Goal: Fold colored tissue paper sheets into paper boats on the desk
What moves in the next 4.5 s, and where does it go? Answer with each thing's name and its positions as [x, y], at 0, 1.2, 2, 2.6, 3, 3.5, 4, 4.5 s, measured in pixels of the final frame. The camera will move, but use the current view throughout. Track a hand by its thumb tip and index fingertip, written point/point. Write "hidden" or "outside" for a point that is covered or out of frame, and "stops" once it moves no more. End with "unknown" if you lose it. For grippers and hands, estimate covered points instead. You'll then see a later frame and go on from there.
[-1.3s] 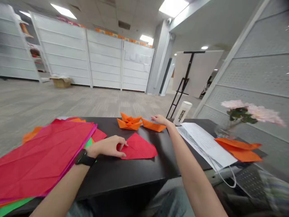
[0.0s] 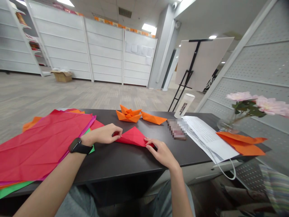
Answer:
left hand: [120, 137]/[118, 140] [123, 146]/[138, 145] [122, 144]/[120, 147] [121, 139]/[119, 138] [116, 137]/[121, 137] [129, 143]/[125, 135] [130, 142]/[127, 135] [131, 139]/[130, 138]
right hand: [147, 146]/[145, 147] [147, 144]/[143, 139] [151, 148]/[146, 142] [151, 147]/[146, 143] [151, 148]/[146, 143] [151, 148]/[146, 143] [155, 145]/[150, 140] [157, 140]/[154, 139]

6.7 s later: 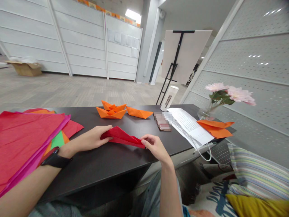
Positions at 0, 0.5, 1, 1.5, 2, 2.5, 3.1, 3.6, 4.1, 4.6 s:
folded red tissue paper: [121, 136] [120, 137] [123, 136] [123, 137] [125, 134] [125, 131] [125, 130] [133, 124] stops
left hand: [112, 137]/[113, 136] [113, 138]/[113, 138] [113, 137]/[114, 136] [114, 139]/[115, 137] [115, 138]/[116, 134] [116, 136]/[117, 134] [115, 135]/[113, 135] [111, 124]/[110, 125] [112, 125]/[111, 124] [111, 122]/[109, 121]
right hand: [141, 140]/[139, 142] [139, 145]/[139, 140] [140, 144]/[141, 144] [139, 144]/[146, 140] [140, 141]/[143, 145] [145, 135]/[147, 132] [142, 137]/[140, 136] [147, 132]/[146, 132] [148, 131]/[147, 131] [149, 131]/[148, 131]

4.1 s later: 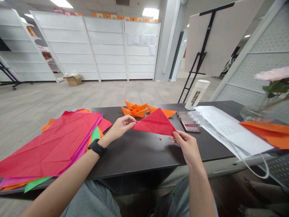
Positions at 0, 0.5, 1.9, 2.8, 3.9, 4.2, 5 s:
left hand: [136, 123]/[135, 123] [135, 121]/[133, 120] [139, 126]/[136, 130] [138, 126]/[137, 120] [137, 125]/[134, 121] [137, 123]/[135, 122] [138, 125]/[138, 124]

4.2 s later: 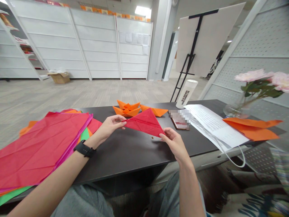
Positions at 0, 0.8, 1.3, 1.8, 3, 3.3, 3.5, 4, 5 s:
folded red tissue paper: [146, 123] [147, 123] [147, 126] [147, 126] [145, 125] [145, 126] [144, 126] [135, 121] [121, 118]
left hand: [128, 123]/[126, 121] [129, 124]/[129, 123] [131, 131]/[129, 128] [130, 130]/[128, 128] [131, 131]/[129, 129] [130, 130]/[129, 128] [130, 130]/[129, 129] [133, 135]/[135, 133] [125, 119]/[121, 120]
right hand: [160, 133]/[160, 131] [161, 131]/[160, 131] [162, 131]/[160, 130] [159, 133]/[158, 130] [160, 131]/[157, 131] [160, 131]/[155, 134] [159, 132]/[155, 136] [153, 130]/[148, 134] [122, 122]/[118, 123]

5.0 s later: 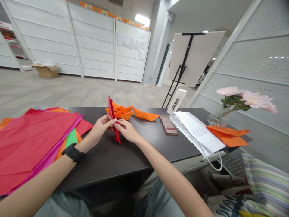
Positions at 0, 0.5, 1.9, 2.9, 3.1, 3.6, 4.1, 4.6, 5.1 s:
folded red tissue paper: [114, 121] [116, 121] [121, 132] [121, 133] stops
left hand: [118, 122]/[114, 122] [112, 122]/[108, 122] [107, 132]/[120, 129] [110, 141]/[123, 144] [113, 142]/[123, 145] [116, 137]/[118, 138] [114, 129]/[118, 127] [118, 140]/[124, 135] [111, 138]/[114, 137]
right hand: [114, 124]/[110, 125] [123, 122]/[120, 116] [133, 130]/[123, 125] [127, 141]/[117, 132] [127, 143]/[117, 134] [126, 135]/[120, 134] [129, 129]/[124, 130] [127, 135]/[118, 132] [133, 134]/[130, 134]

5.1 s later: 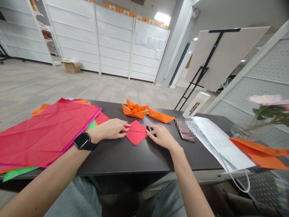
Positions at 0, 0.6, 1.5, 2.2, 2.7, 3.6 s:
folded red tissue paper: [136, 133] [135, 132] [138, 120] [143, 127] [132, 137] [134, 128]
left hand: [126, 135]/[128, 134] [131, 131]/[129, 128] [133, 123]/[130, 121] [130, 123]/[133, 119] [119, 127]/[129, 130] [129, 133]/[135, 121]
right hand: [147, 134]/[144, 134] [146, 134]/[147, 134] [140, 146]/[141, 121] [148, 129]/[148, 130] [147, 136]/[138, 134] [145, 131]/[141, 128]

